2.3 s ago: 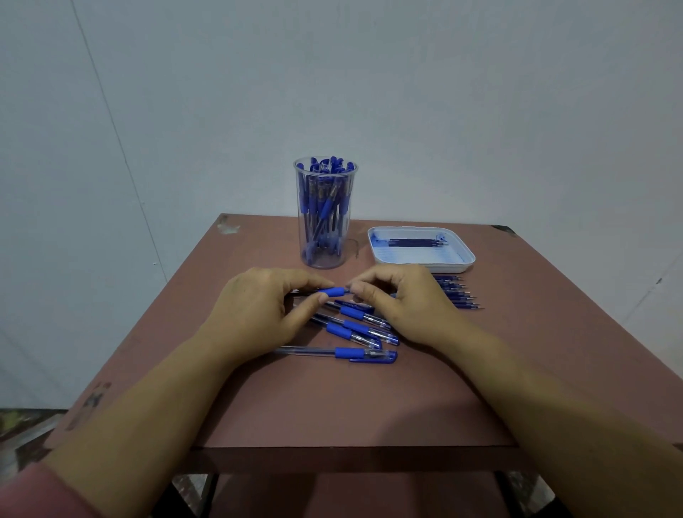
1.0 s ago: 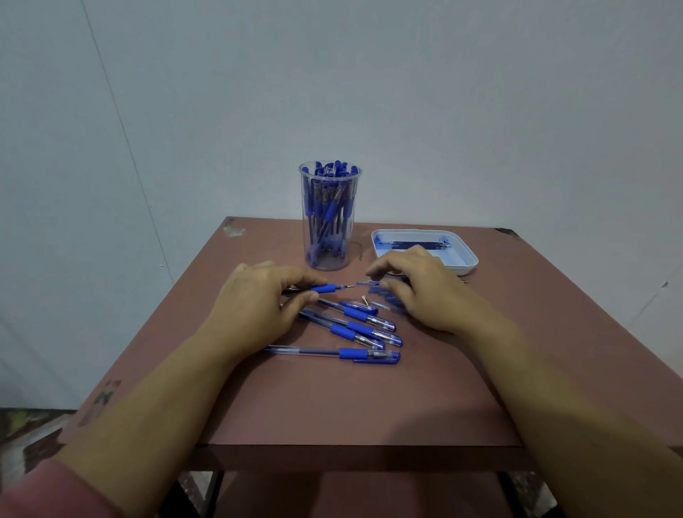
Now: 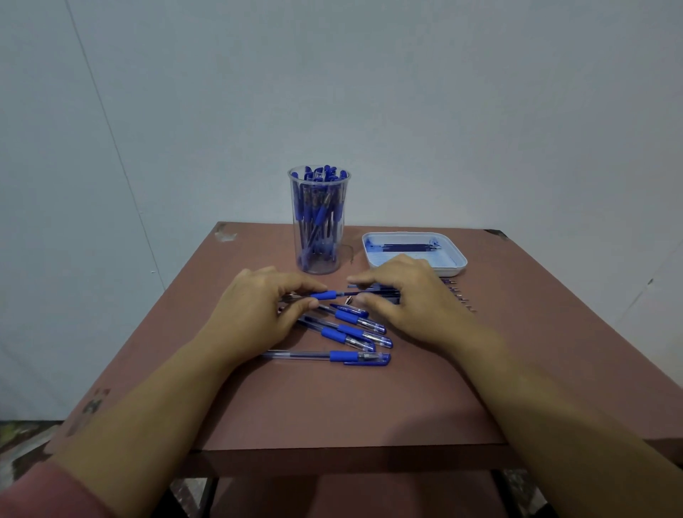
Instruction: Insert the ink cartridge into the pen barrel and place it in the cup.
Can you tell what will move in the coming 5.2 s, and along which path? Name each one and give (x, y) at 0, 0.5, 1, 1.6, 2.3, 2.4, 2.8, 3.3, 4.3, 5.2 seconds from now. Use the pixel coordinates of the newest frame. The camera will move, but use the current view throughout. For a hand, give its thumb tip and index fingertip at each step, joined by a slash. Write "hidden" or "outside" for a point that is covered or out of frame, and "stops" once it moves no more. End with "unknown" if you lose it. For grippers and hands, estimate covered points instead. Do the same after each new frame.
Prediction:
blue gel pen with clear barrel: (315, 296) (311, 293) (310, 293) (311, 292) (309, 290) (309, 290) (307, 290) stops
blue ink cartridge: (349, 294) (391, 284) (389, 285) (388, 286) (388, 286) (388, 286) (388, 286) hidden hidden hidden
blue ink cartridge: (403, 250) (403, 250) (403, 250) (403, 250) (398, 251) (399, 255) (402, 244) (380, 280) (377, 277) (374, 284)
left hand: (316, 303)/(328, 287) (313, 299)/(324, 284) (312, 300)/(324, 283) (311, 301)/(324, 281) (309, 297)/(317, 281) (309, 297)/(316, 280) (306, 299)/(316, 280) (306, 293)/(318, 277) stops
right hand: (355, 294)/(346, 278) (386, 282)/(375, 276) (387, 305)/(384, 281) (403, 282)/(399, 271) (402, 254)/(396, 250) (400, 255)/(397, 254) (394, 242)/(394, 245) (381, 282)/(382, 286) (378, 279)/(379, 283) (377, 282)/(374, 287)

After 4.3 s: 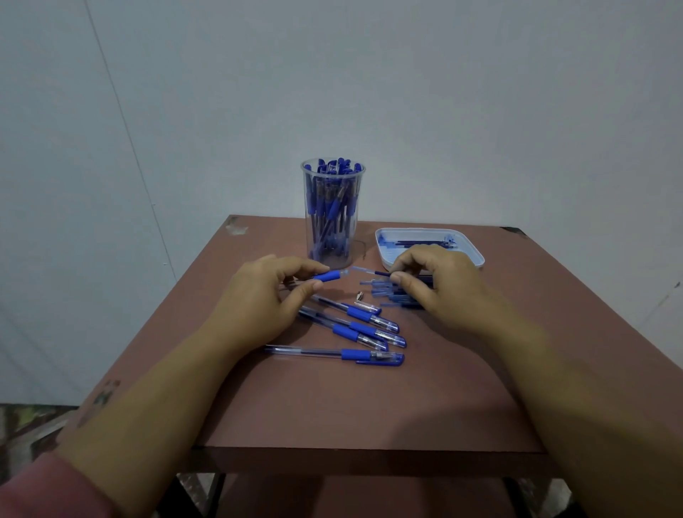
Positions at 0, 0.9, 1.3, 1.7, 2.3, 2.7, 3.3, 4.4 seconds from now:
small silver pen tip: (360, 295) (360, 295) (360, 295) (360, 295) (360, 295) (360, 295) (361, 293) (371, 280)
blue ink cartridge: (392, 274) (388, 281) (384, 283) (382, 284) (363, 284) (353, 282) stops
right hand: (392, 276)/(393, 280) (390, 280)/(388, 285) (389, 285)/(384, 287) (390, 285)/(383, 287) (361, 291)/(349, 271) (368, 283)/(357, 272) (359, 290)/(355, 286) (370, 277)/(358, 266)

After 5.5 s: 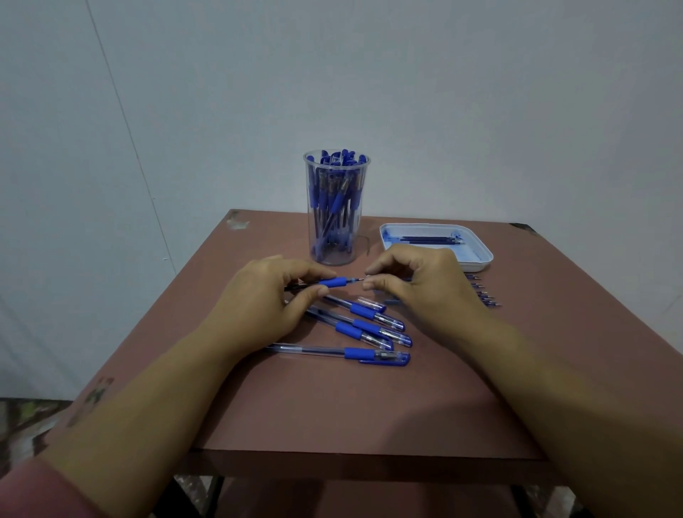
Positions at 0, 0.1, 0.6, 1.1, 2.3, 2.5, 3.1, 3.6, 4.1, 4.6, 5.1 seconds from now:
blue gel pen with clear barrel: (323, 283) (324, 284) (327, 282) (327, 279) (329, 280) (330, 280) (323, 279) (329, 280) (345, 271) (396, 136) (344, 140)
clear pen cap with blue clip: (371, 304) (371, 304) (371, 304) (371, 304) (371, 304) (371, 304) (363, 296) (359, 282) (382, 261) (443, 129) (370, 110)
left hand: (324, 288)/(337, 268) (325, 288)/(337, 269) (327, 289)/(339, 271) (328, 284)/(338, 266) (330, 285)/(339, 268) (328, 287)/(338, 268) (322, 286)/(334, 267) (328, 287)/(339, 270) (339, 296)/(336, 256) (332, 354)/(323, 284) (330, 352)/(324, 286)
right hand: (365, 282)/(366, 276) (362, 284)/(365, 278) (360, 286)/(356, 280) (359, 278)/(357, 271) (356, 280)/(355, 266) (357, 276)/(357, 275) (360, 295)/(361, 291) (361, 278)/(356, 278) (375, 258)/(368, 259) (446, 117)/(439, 114) (369, 104)/(383, 91)

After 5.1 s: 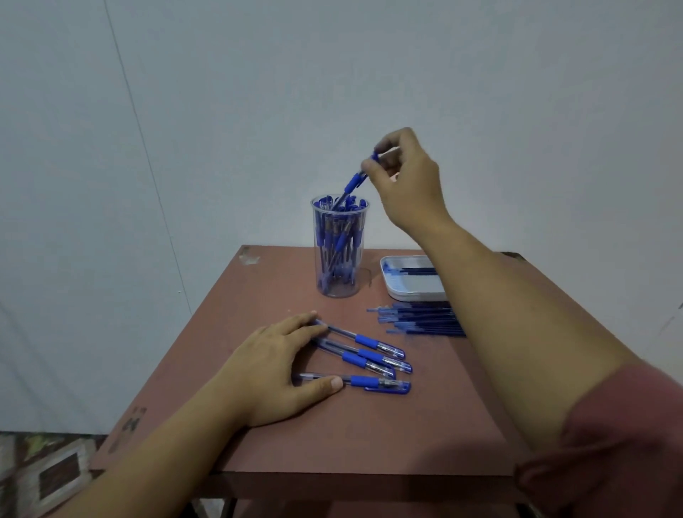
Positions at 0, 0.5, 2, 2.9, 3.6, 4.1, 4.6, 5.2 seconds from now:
blue gel pen with clear barrel: (355, 336) (355, 336) (351, 306) (337, 310) stops
clear pen cap with blue clip: (392, 350) (392, 350) (380, 303) (402, 303) (374, 338) stops
left hand: (339, 379)/(331, 317) (338, 376)/(332, 315) (347, 307)/(363, 288) (331, 311)/(360, 295) (349, 320)/(356, 304) (351, 317)/(357, 300) (348, 313)/(353, 298) (346, 314)/(352, 299)
right hand: (367, 161)/(378, 152) (349, 254)/(346, 255) (374, 306)/(367, 300) (401, 306)/(402, 307) (370, 309)/(363, 313) (365, 312)/(363, 312) (366, 304)/(360, 302) (363, 314)/(358, 303)

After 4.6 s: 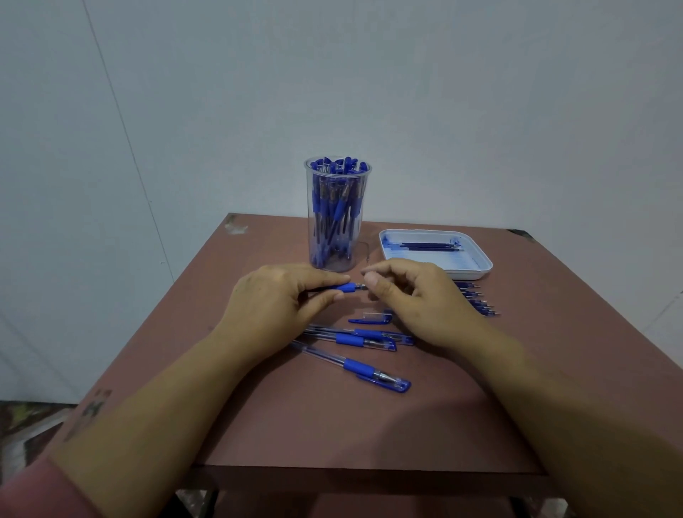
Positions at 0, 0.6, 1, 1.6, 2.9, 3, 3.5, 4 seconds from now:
blue gel pen with clear barrel: (335, 288) (331, 290) (325, 286) (324, 286) (336, 292) (334, 290) (318, 286) (319, 279)
small silver pen tip: (362, 286) (365, 286) (371, 285) (367, 307) stops
blue ink cartridge: hidden hidden (352, 285) (355, 285) (379, 288) (383, 287) (408, 287) (406, 287)
left hand: (344, 291)/(349, 273) (341, 292)/(348, 275) (332, 287)/(340, 272) (333, 290)/(338, 272) (345, 296)/(351, 277) (342, 295)/(348, 276) (324, 290)/(331, 274) (327, 284)/(332, 268)
right hand: (364, 280)/(357, 279) (360, 292)/(355, 279) (366, 291)/(362, 283) (364, 285)/(359, 270) (374, 295)/(365, 279) (379, 291)/(369, 281) (415, 291)/(410, 288) (419, 241)/(413, 239)

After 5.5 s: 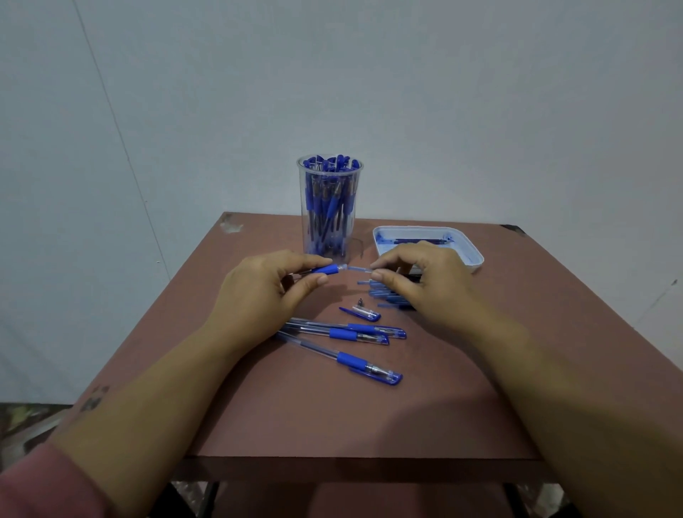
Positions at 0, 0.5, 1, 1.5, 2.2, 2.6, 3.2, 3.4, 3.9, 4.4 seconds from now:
small silver pen tip: (360, 302) (360, 302) (360, 302) (360, 302) (360, 302) (363, 285) (352, 280) stops
blue ink cartridge: (384, 272) (379, 276) (374, 279) (365, 278) (340, 271) (339, 272) hidden hidden hidden hidden
right hand: (370, 273)/(368, 273) (367, 277)/(364, 276) (367, 288)/(350, 263) (375, 280)/(373, 272) (368, 284)/(356, 271) (365, 284)/(357, 282) (352, 281)/(348, 277) (350, 288)/(349, 267) (350, 281)/(344, 268) (350, 283)/(348, 278)

